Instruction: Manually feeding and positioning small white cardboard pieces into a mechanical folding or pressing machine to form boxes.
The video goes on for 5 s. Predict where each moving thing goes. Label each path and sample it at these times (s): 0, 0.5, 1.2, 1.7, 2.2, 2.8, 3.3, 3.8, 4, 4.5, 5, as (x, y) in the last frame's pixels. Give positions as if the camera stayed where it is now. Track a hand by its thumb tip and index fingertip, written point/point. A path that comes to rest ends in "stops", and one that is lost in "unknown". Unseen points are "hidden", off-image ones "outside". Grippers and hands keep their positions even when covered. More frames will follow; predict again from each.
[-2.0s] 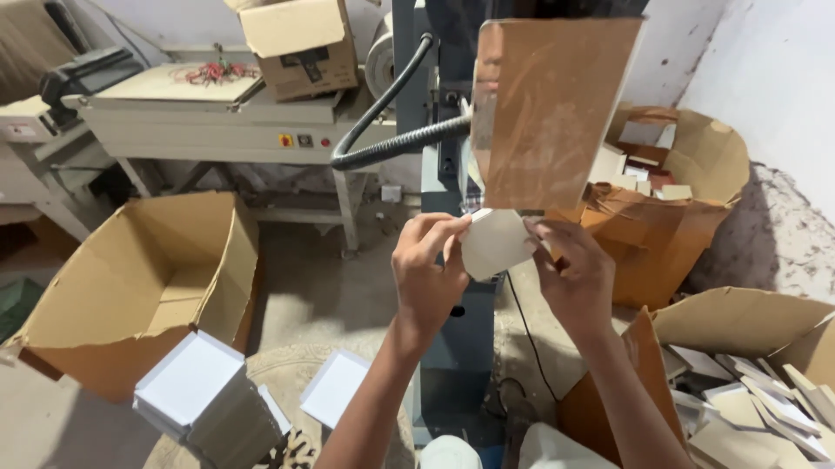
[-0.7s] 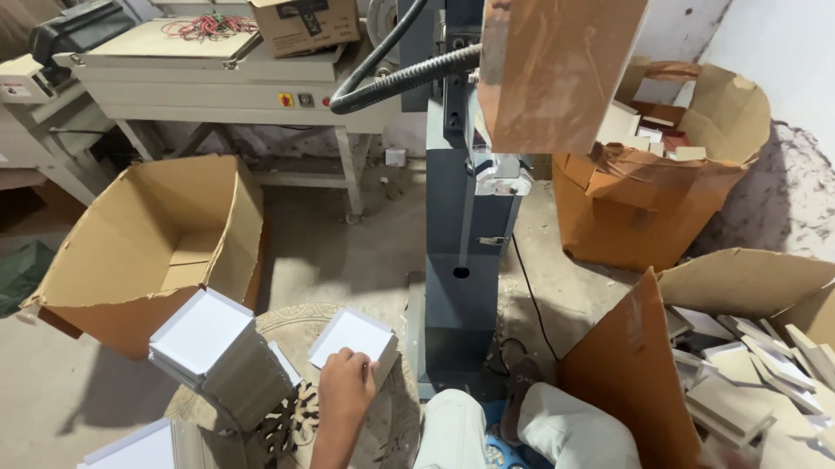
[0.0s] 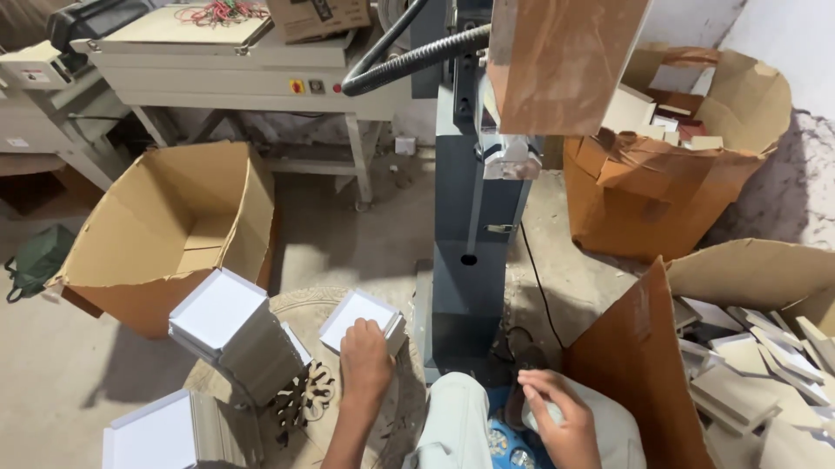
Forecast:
small white cardboard box piece: (360, 320) (503, 246) (511, 181) (523, 167) (507, 182) (507, 178) (508, 176) (505, 176) (504, 179) (545, 241) hidden
left hand: (381, 339)/(378, 338) (463, 230)/(467, 222) (471, 178)/(489, 146) (485, 181)/(503, 161) (456, 184)/(476, 154) (465, 176)/(484, 149) (479, 174)/(486, 159) (469, 171)/(480, 150) (468, 172)/(480, 151) (478, 235)/(483, 219) (379, 339)/(373, 342)
right hand: (528, 385)/(525, 376) (530, 257)/(535, 217) (536, 187)/(542, 157) (540, 183)/(551, 150) (531, 190)/(540, 158) (542, 191)/(543, 160) (544, 193)/(549, 165) (540, 186)/(540, 159) (541, 187)/(541, 161) (619, 267)/(628, 253) unknown

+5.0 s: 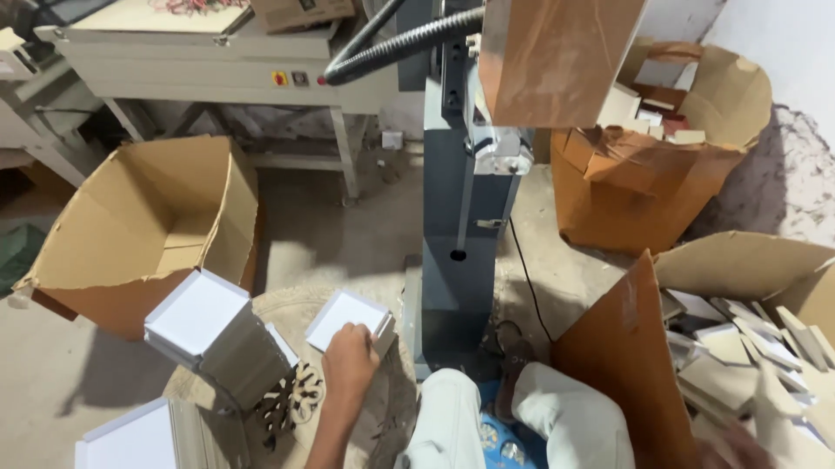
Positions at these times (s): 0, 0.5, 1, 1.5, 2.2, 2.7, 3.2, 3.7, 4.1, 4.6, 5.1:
small white cardboard box piece: (347, 320) (352, 316) (519, 200) (507, 169) (511, 162) (548, 166) (510, 171) (512, 166) (505, 173) (584, 256) hidden
left hand: (372, 337)/(366, 341) (370, 337)/(370, 336) (483, 197)/(476, 175) (462, 169)/(477, 146) (464, 166)/(479, 141) (501, 187)/(517, 172) (464, 169)/(480, 144) (475, 162)/(482, 141) (469, 167)/(473, 149) (485, 248)/(488, 234) (374, 340)/(371, 339)

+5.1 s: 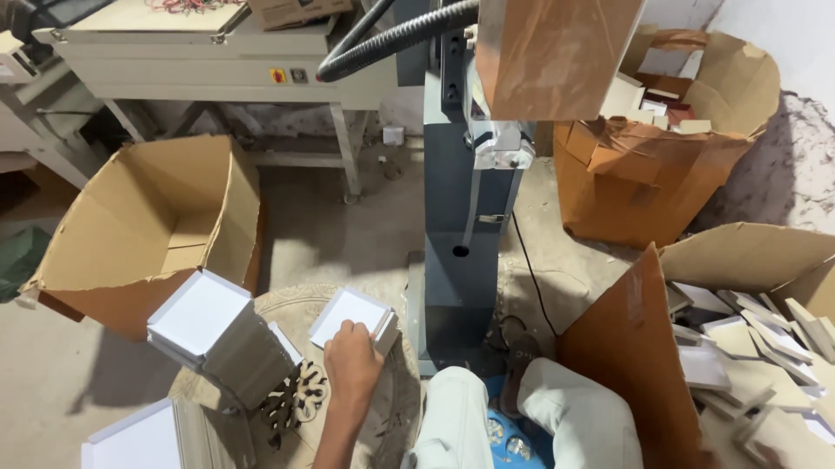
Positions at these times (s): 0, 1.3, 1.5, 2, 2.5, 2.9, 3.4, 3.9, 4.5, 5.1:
small white cardboard box piece: (351, 319) (523, 177) (517, 164) (503, 172) (512, 172) (506, 171) (505, 169) (504, 171) (815, 401) hidden
small white cardboard box piece: hidden (343, 322) (343, 322) (343, 322) (343, 322) (343, 322) (343, 322) (343, 322) (349, 326) (509, 195)
left hand: (369, 341)/(366, 340) (484, 179)/(518, 161) (465, 167)/(483, 140) (452, 170)/(465, 147) (470, 162)/(482, 139) (462, 166)/(472, 142) (460, 160)/(470, 139) (461, 163)/(467, 147) (376, 341)/(368, 344) (470, 195)/(467, 172)
right hand: (654, 432)/(665, 421) (540, 195)/(541, 164) (553, 172)/(571, 137) (536, 176)/(540, 145) (551, 172)/(558, 137) (537, 176)/(541, 145) (547, 167)/(551, 141) (549, 186)/(549, 161) (738, 397)/(742, 389) (531, 212)/(550, 174)

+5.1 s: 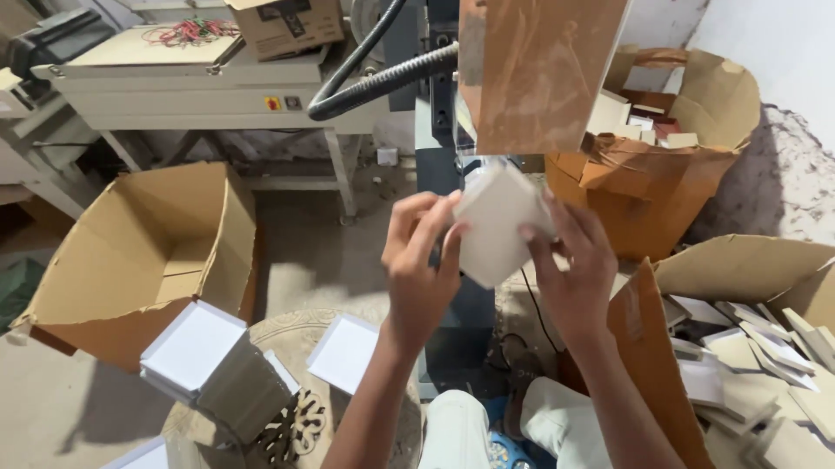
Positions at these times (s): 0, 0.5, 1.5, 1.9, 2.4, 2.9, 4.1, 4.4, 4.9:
small white cardboard box piece: (498, 224) (492, 196) (492, 201) (500, 193) (490, 197) (487, 202) hidden hidden hidden
small white cardboard box piece: (344, 352) (344, 352) (344, 352) (344, 352) (344, 352) (344, 352) (349, 357) (481, 342) (488, 199)
left hand: (460, 224)/(456, 202) (449, 196)/(463, 170) (451, 187)/(461, 168) (461, 195)/(476, 173) (462, 194)/(471, 178) (451, 187)/(459, 167) (367, 379)/(365, 376) (426, 339)/(426, 331) (445, 196)/(457, 169)
right hand: (522, 238)/(539, 200) (531, 199)/(532, 170) (532, 198)/(529, 171) (533, 197)/(541, 163) (530, 204)/(533, 176) (526, 206)/(522, 180) (673, 433)/(681, 418) (530, 351)/(537, 312) (517, 206)/(525, 172)

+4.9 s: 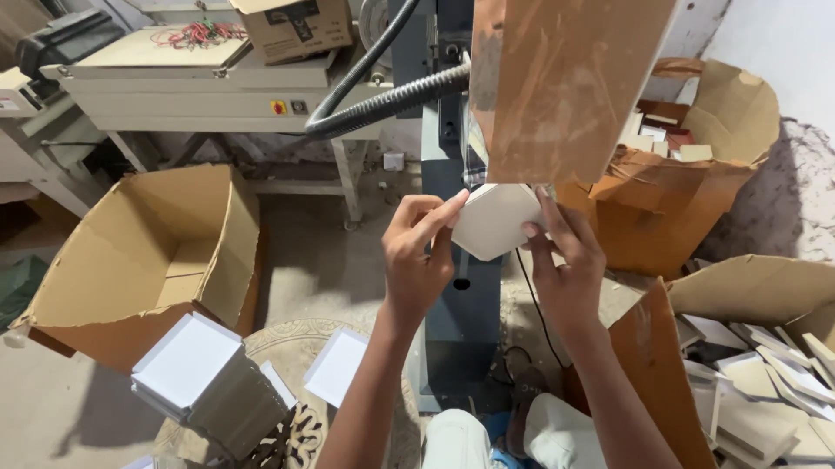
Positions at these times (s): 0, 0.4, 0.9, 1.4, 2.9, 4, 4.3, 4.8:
small white cardboard box piece: (497, 220) (501, 220) (503, 221) (521, 221) (501, 224) hidden hidden hidden
small white cardboard box piece: (337, 366) (337, 366) (337, 366) (337, 366) (337, 366) (347, 365) (494, 364) (501, 221)
left hand: (450, 213)/(464, 187) (444, 225)/(464, 191) (446, 218)/(470, 189) (484, 231)/(498, 222) (459, 218)/(466, 196) (366, 393)/(361, 397) (439, 373)/(433, 373) (459, 214)/(473, 190)
right hand: (528, 225)/(537, 189) (529, 225)/(536, 197) (542, 226)/(539, 195) (546, 243)/(550, 208) (530, 228)/(533, 194) outside (548, 388)/(557, 339) (539, 222)/(543, 194)

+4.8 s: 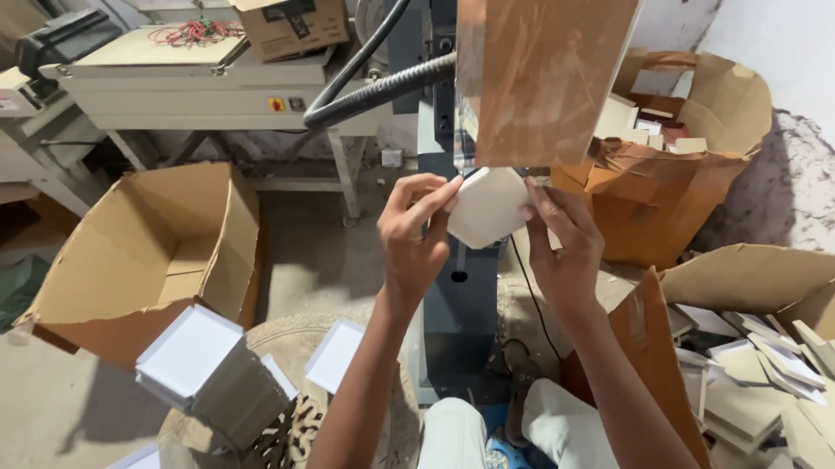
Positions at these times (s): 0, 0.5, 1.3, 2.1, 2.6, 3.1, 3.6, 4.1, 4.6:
small white cardboard box piece: (489, 207) (507, 219) (502, 219) (500, 226) (492, 214) (504, 241) (816, 439) hidden hidden
small white cardboard box piece: (334, 356) (334, 356) (334, 356) (334, 356) (334, 356) (334, 356) (346, 365) (494, 279) (488, 211)
left hand: (448, 200)/(460, 176) (485, 225)/(512, 207) (472, 215)/(486, 202) (469, 230)/(483, 215) (450, 200)/(458, 185) (457, 220)/(454, 213) (366, 388)/(360, 391) (454, 281)/(454, 265) (440, 204)/(458, 185)
right hand: (525, 208)/(529, 180) (531, 232)/(536, 203) (529, 226)/(530, 200) (528, 229)/(532, 199) (528, 214)/(530, 183) (557, 243)/(565, 218) (799, 455)/(807, 451) (535, 294)/(537, 257) (526, 212)/(529, 186)

